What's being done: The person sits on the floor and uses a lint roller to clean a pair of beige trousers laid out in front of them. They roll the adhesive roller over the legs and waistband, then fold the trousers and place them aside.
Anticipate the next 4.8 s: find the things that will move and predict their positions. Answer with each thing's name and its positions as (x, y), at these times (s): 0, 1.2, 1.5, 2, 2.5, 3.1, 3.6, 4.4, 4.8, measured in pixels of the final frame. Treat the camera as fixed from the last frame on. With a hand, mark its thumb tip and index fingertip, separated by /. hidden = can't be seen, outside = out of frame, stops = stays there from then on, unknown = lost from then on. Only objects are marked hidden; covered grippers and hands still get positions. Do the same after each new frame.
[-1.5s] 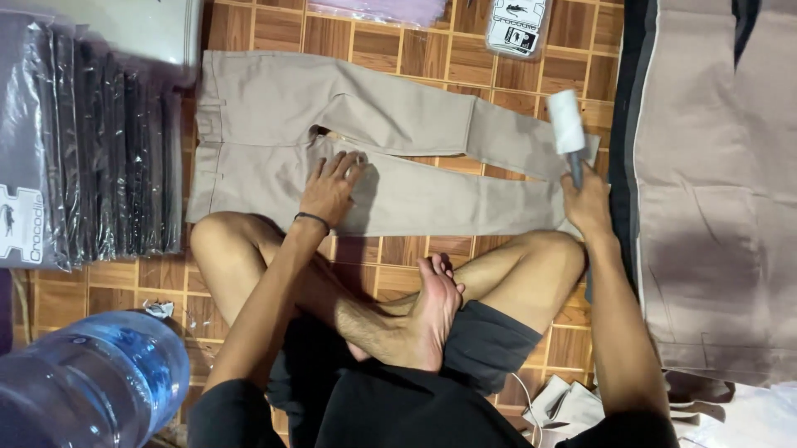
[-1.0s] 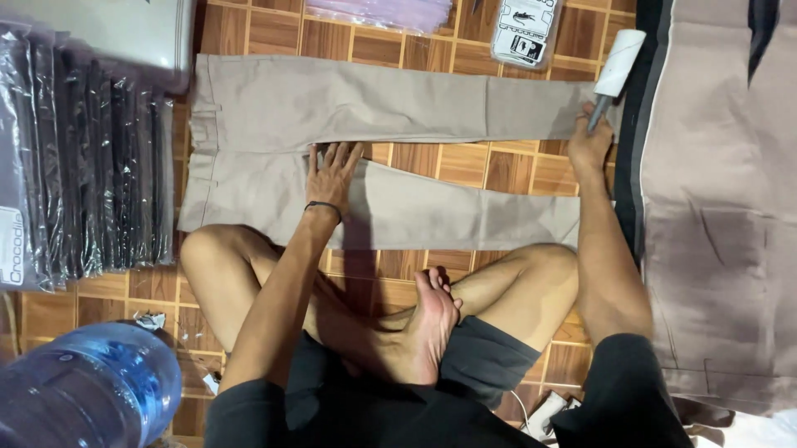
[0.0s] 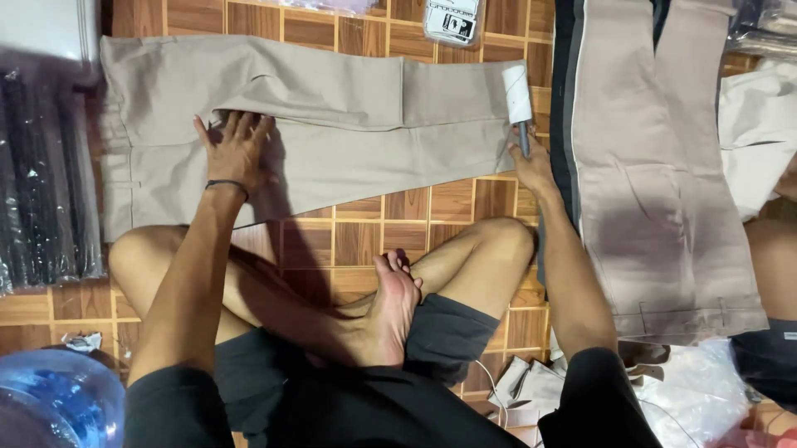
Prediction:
beige trousers: (286, 124) (258, 107) (265, 107) (268, 108) (267, 109) (258, 114) (253, 110) (258, 110) (260, 108)
white lint roller with gray handle: (519, 106) (367, 198) (369, 200) (487, 185) (361, 189) (490, 169) (348, 191) (483, 153) (378, 181)
left hand: (273, 183)/(269, 117) (348, 209)/(325, 165) (335, 218)/(307, 165) stops
right hand: (510, 142)/(513, 130) (380, 235)/(383, 228) (382, 235)/(385, 227) (462, 203)/(461, 209) (372, 227)/(377, 225) (473, 193)/(470, 200) (358, 226)/(364, 230) (469, 187)/(465, 188) (397, 207)/(399, 208)

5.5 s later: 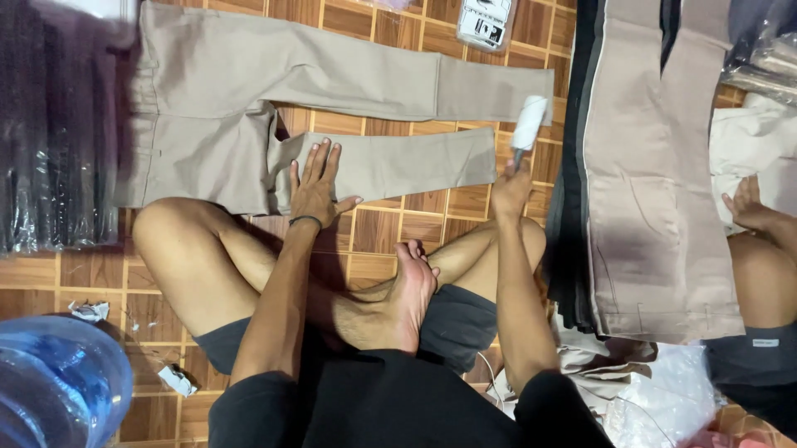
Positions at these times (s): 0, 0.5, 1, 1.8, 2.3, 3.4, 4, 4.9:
beige trousers: (296, 87) (295, 86) (299, 88) (305, 91) (311, 91) (380, 131) (374, 127) (369, 131)
white lint roller with gray handle: (526, 133) (396, 194) (495, 185) (496, 136) (556, 130) (434, 171) (447, 170) (381, 184)
left hand: (359, 200)/(337, 147) (359, 201)/(337, 146) (359, 200)/(337, 146) (364, 200)/(340, 147) (362, 205)/(363, 167) (318, 195)/(289, 169) (318, 208)/(285, 160) (316, 208)/(284, 159)
right hand: (511, 165)/(509, 164) (408, 220)/(409, 213) (476, 202)/(474, 205) (485, 156)/(489, 161) (545, 156)/(552, 156) (440, 202)/(432, 208) (442, 206)/(446, 207) (405, 186)/(400, 182)

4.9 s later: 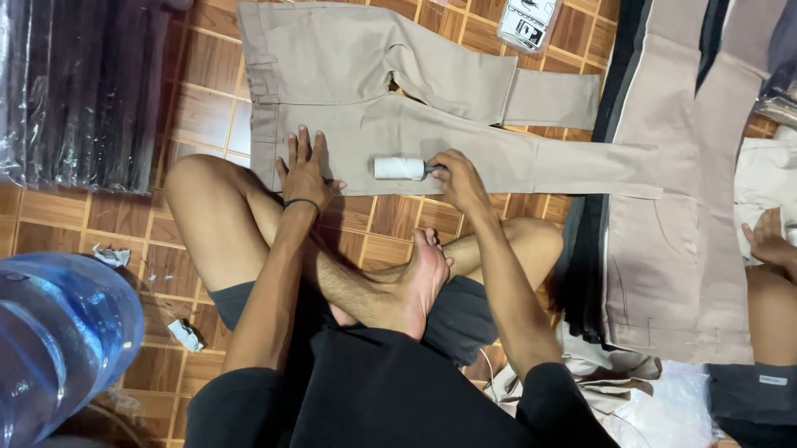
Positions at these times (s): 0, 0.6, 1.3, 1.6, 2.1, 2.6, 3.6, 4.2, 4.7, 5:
white lint roller with gray handle: (410, 168) (401, 150) (454, 170) (402, 188) (493, 172) (431, 171) (555, 118) (419, 160) (361, 172) (338, 216)
left hand: (343, 185)/(319, 133) (341, 185)/(317, 133) (371, 187)/(368, 148) (372, 188)/(361, 146) (374, 189)/(363, 145) (370, 189)/(362, 145) (373, 190)/(363, 146) (307, 154)/(309, 135) (265, 142)/(238, 119) (260, 133)/(246, 124)
right hand: (432, 173)/(428, 168) (429, 169)/(420, 161) (446, 200)/(454, 194) (409, 216)/(411, 207) (479, 199)/(482, 193) (449, 191)/(447, 180) (554, 146)/(556, 138) (445, 173)/(437, 161) (385, 196)/(377, 189) (362, 223)/(358, 220)

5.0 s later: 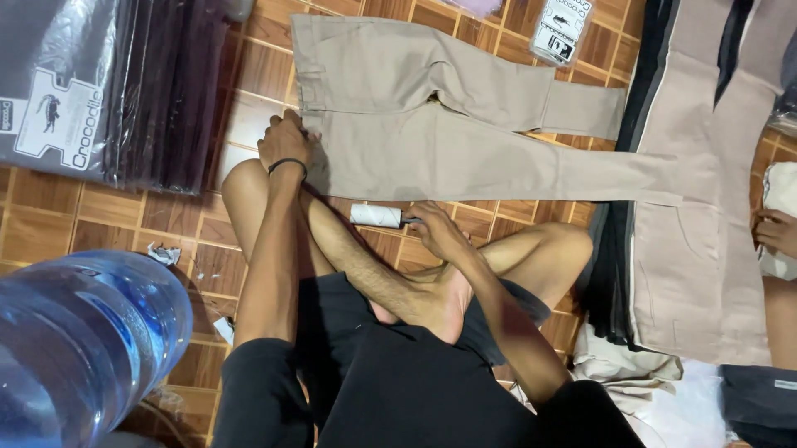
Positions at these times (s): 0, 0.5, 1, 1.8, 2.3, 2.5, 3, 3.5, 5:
beige trousers: (442, 118) (441, 114) (438, 116) (444, 117) (443, 118) (444, 113) (439, 113) (434, 111) (476, 126)
white lint roller with gray handle: (386, 217) (464, 165) (334, 176) (496, 167) (416, 171) (439, 153) (410, 166) (346, 112) (623, 183)
left hand: (311, 136)/(298, 127) (302, 136)/(300, 132) (300, 140)/(302, 132) (299, 135)/(298, 128) (296, 135)/(298, 127) (306, 134)/(302, 126) (309, 112)/(301, 93) (309, 115)/(312, 88) (425, 159)/(446, 99)
right hand: (409, 224)/(405, 220) (463, 190)/(469, 188) (339, 206)/(344, 198) (484, 191)/(486, 188) (436, 190)/(435, 180) (450, 178)/(449, 174) (430, 187)/(427, 177) (361, 161)/(360, 139) (604, 217)/(605, 208)

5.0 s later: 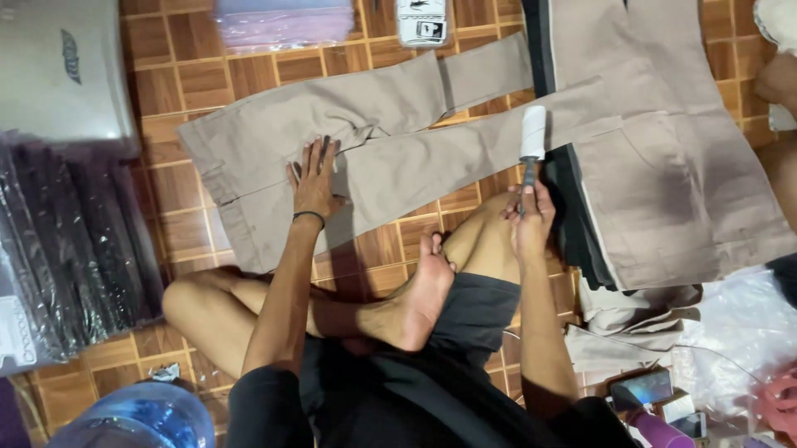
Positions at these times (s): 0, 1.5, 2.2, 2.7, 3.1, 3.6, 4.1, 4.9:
beige trousers: (374, 152) (317, 172) (302, 186) (311, 174) (310, 168) (306, 174) (304, 180) (308, 182)
white lint roller with gray handle: (532, 146) (524, 104) (371, 146) (515, 93) (523, 79) outside outside (364, 4)
left hand: (343, 202)/(332, 144) (290, 257)/(277, 201) (288, 261)/(275, 205) (324, 247)/(304, 199) (382, 214)/(366, 187) (382, 211)/(363, 183) (381, 211)/(364, 183) (396, 237)/(387, 222)
right hand: (527, 187)/(527, 177) (523, 135)/(526, 127) (393, 189)/(383, 170) (522, 124)/(525, 114) (533, 109)/(535, 95) outside outside (212, 237)/(209, 215)

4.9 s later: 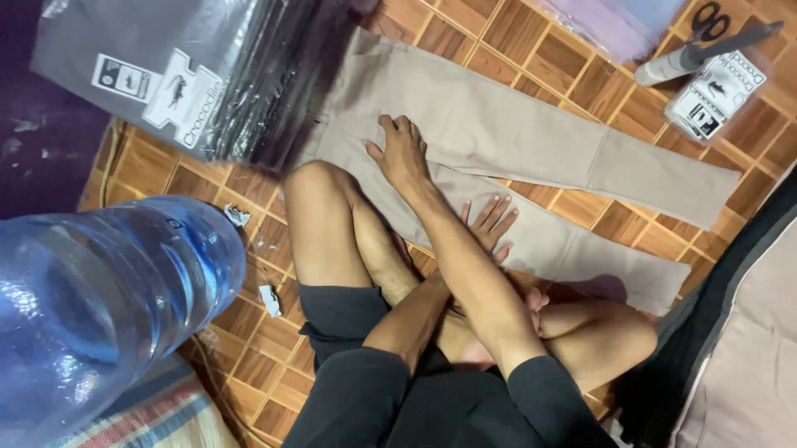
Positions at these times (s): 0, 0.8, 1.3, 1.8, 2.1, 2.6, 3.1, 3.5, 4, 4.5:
beige trousers: (479, 162) (476, 155) (479, 165) (474, 169) (473, 156) (491, 166) (503, 167) (512, 160) (522, 167) (508, 155)
left hand: (501, 263)/(502, 244) (378, 139)/(383, 117) (376, 148)/(381, 102) (366, 143)/(344, 89) (378, 147)/(381, 105) (386, 123)/(389, 81) (400, 86)/(442, 35) (394, 50)/(434, 11) (395, 61)/(435, 6) (381, 23)/(369, 7)
right hand: (368, 143)/(380, 121) (428, 119)/(426, 127) (426, 122)/(424, 130) (411, 135)/(413, 139) (447, 191)/(429, 179) (680, 225)/(698, 205) (680, 210)/(708, 206) (652, 274)/(675, 295) (709, 231)/(712, 229) (731, 223)/(745, 219)

